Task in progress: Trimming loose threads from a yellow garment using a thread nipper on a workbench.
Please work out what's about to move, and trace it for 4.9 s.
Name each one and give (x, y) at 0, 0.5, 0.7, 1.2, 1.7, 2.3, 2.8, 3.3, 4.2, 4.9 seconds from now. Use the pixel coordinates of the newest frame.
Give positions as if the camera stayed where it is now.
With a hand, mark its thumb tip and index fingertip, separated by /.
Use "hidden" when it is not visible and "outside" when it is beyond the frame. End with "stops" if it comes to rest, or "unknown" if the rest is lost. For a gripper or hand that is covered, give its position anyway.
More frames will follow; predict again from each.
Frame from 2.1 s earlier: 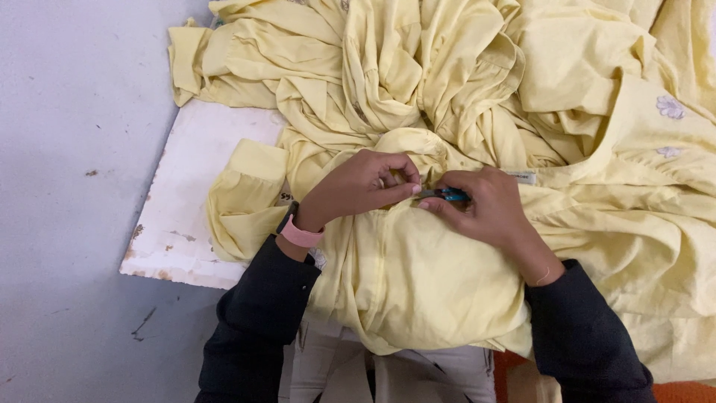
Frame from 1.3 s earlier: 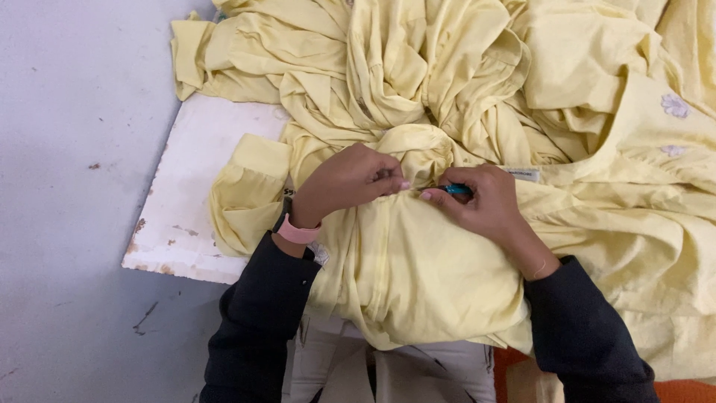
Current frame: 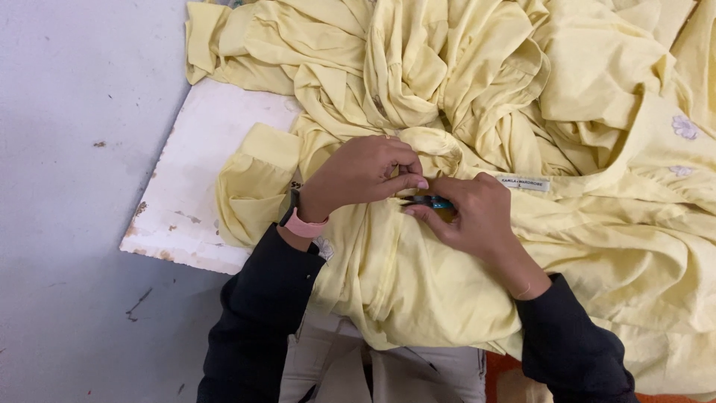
teal and black thread nipper: (432, 201) (439, 196) (438, 200) (444, 212) (474, 203) (451, 216) (528, 176) (476, 221) (509, 200) (511, 172)
yellow embroidered garment: (445, 266) (448, 268) (451, 268) (455, 273) (467, 278) (470, 281) (466, 272) (469, 275) (473, 272) (479, 270)
left hand: (425, 180)/(410, 182) (331, 109)/(339, 86) (358, 174)/(346, 143) (348, 177)/(338, 176) (441, 231)/(417, 217) (437, 231)/(409, 215) (415, 273)/(419, 272) (384, 255)/(384, 233) (429, 176)/(420, 121) (456, 197)/(451, 136)
right hand: (410, 213)/(431, 201) (411, 207)/(423, 189) (414, 213)/(418, 193) (420, 222)/(419, 212) (441, 211)/(445, 193) (440, 218)/(441, 205) (491, 178)/(513, 151) (444, 236)/(452, 221) (496, 220)/(470, 168) (486, 170)/(494, 156)

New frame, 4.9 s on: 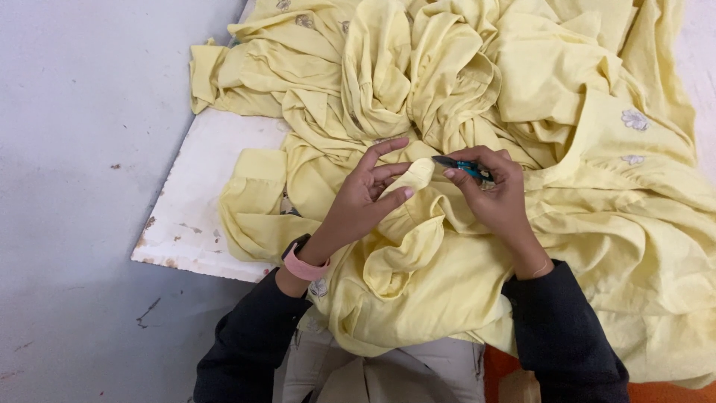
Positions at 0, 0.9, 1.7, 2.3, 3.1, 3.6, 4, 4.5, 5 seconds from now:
teal and black thread nipper: (464, 168) (461, 184) (606, 134) (548, 141) (476, 150) (453, 155) (439, 159) (431, 160) (506, 151)
yellow embroidered garment: (442, 257) (442, 257) (433, 237) (447, 220) (429, 231) stops
left hand: (414, 192)/(407, 139) (409, 195)/(413, 195) (257, 210)/(269, 200) (275, 120)/(264, 98) (428, 169)/(418, 146) (424, 165)/(406, 154) (426, 169)/(409, 159) (426, 171)/(409, 158) (419, 172)/(413, 145)
right hand: (443, 168)/(448, 155) (434, 190)/(436, 155) (574, 113)/(588, 126) outside (449, 155)/(463, 130) (451, 160)/(454, 145) (445, 160)/(446, 153) (447, 157)/(444, 160) (479, 143)/(489, 138)

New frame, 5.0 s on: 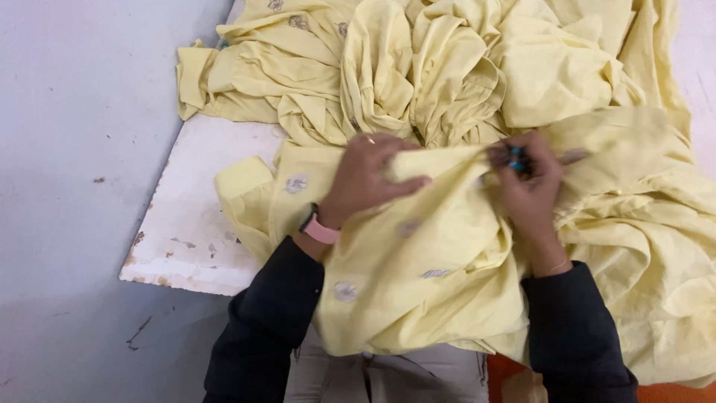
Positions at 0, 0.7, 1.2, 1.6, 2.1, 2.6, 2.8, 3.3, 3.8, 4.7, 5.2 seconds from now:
teal and black thread nipper: (516, 159) (564, 145) (476, 161) (451, 166) (481, 172) (499, 148) (466, 163) (460, 166) (469, 167) (458, 168) (459, 170)
left hand: (430, 183)/(421, 154) (402, 164)/(398, 146) (426, 176)/(403, 159) (431, 179)/(407, 163) (428, 187)/(419, 172) (407, 148)/(401, 137) (421, 161)/(414, 151) (431, 172)/(424, 164) (415, 159)/(417, 158) (427, 165)/(418, 161) (428, 166)/(422, 160)
right hand: (487, 150)/(498, 145) (549, 130)/(559, 145) (450, 169)/(478, 137) (443, 167)/(451, 156) (453, 165)/(459, 161) (469, 148)/(496, 127) (450, 165)/(464, 148) (446, 167)/(456, 156) (452, 166)/(461, 158) (440, 170)/(446, 161) (445, 169)/(451, 162)

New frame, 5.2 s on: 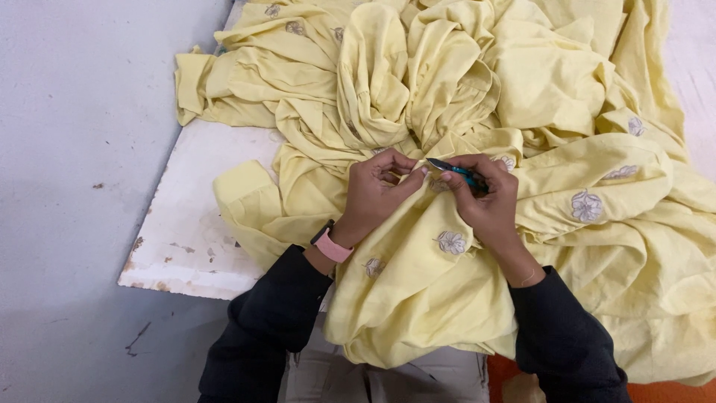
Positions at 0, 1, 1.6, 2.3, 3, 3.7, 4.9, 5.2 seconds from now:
teal and black thread nipper: (456, 171) (554, 142) (536, 157) (546, 153) (557, 149) (501, 172) (463, 169) (457, 170)
yellow embroidered garment: (447, 255) (460, 258) (449, 254) (451, 252) (453, 250) (440, 239) (442, 246) (441, 245)
left hand: (426, 168)/(420, 162) (428, 236)/(433, 217) (428, 194)/(431, 178) unknown
right hand: (443, 171)/(448, 164) (532, 131)/(536, 138) (508, 134)/(517, 139) unknown

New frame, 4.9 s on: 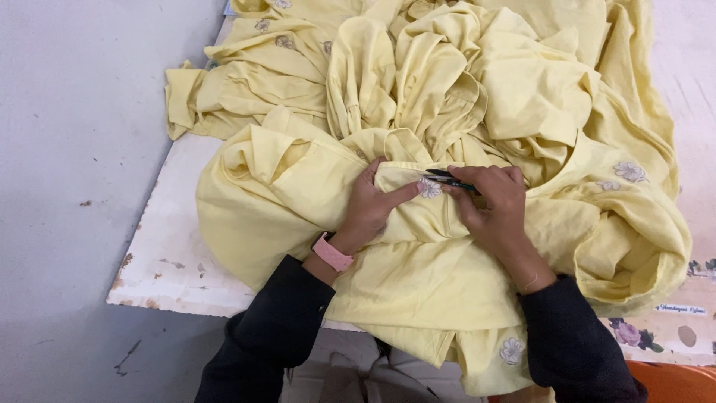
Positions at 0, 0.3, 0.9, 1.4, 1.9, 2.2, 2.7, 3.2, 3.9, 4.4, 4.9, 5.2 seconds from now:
teal and black thread nipper: (451, 180) (445, 181) (443, 181) (436, 181) (446, 185) (475, 184) (442, 187) (435, 184) (427, 187) (443, 191) (474, 193) (463, 195)
left hand: (430, 185)/(404, 173) (432, 188)/(407, 176) (435, 188)/(408, 180) (437, 189)/(409, 184) (435, 195)/(409, 191) (420, 188)/(398, 181) (420, 187)/(392, 174) (426, 191)/(397, 181) (431, 193)/(404, 184) (423, 197)/(402, 191) (424, 186)/(392, 175) (423, 184)/(393, 171)
right hand: (446, 184)/(450, 169) (445, 185)/(446, 172) (445, 181)/(445, 171) (447, 181)/(443, 177) (436, 188)/(441, 173) (469, 180)/(466, 173) (438, 190)/(445, 177) (440, 187)/(441, 180) (437, 189)/(436, 182) (429, 195)/(439, 173) (448, 187)/(468, 166) (427, 209)/(455, 173)

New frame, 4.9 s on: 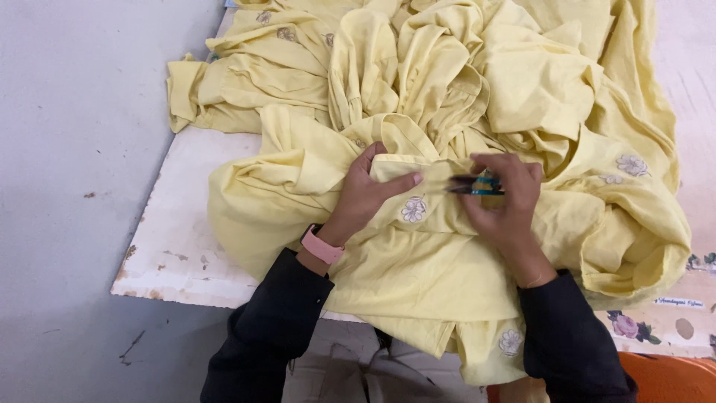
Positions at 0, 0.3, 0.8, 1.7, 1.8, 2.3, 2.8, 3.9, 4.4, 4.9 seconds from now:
teal and black thread nipper: (477, 186) (466, 188) (440, 178) (500, 171) (503, 168) (565, 146) (527, 147) (431, 182) (490, 175) (509, 182)
left hand: (427, 179)/(395, 168) (426, 177)/(396, 164) (424, 182)/(397, 172) (401, 176)/(374, 164) (401, 175)/(371, 163) (409, 190)/(417, 175) (427, 192)/(436, 164) (419, 183)/(433, 150) (446, 219)/(438, 172) (435, 196)/(434, 189)
right hand: (450, 180)/(471, 159) (430, 202)/(458, 166) (444, 185)/(452, 170) (481, 158)/(488, 156) (485, 155)/(492, 152) (557, 131)/(561, 144) (505, 146)/(535, 130) (448, 188)/(448, 186) (464, 169)/(462, 164) (473, 174)/(477, 167)

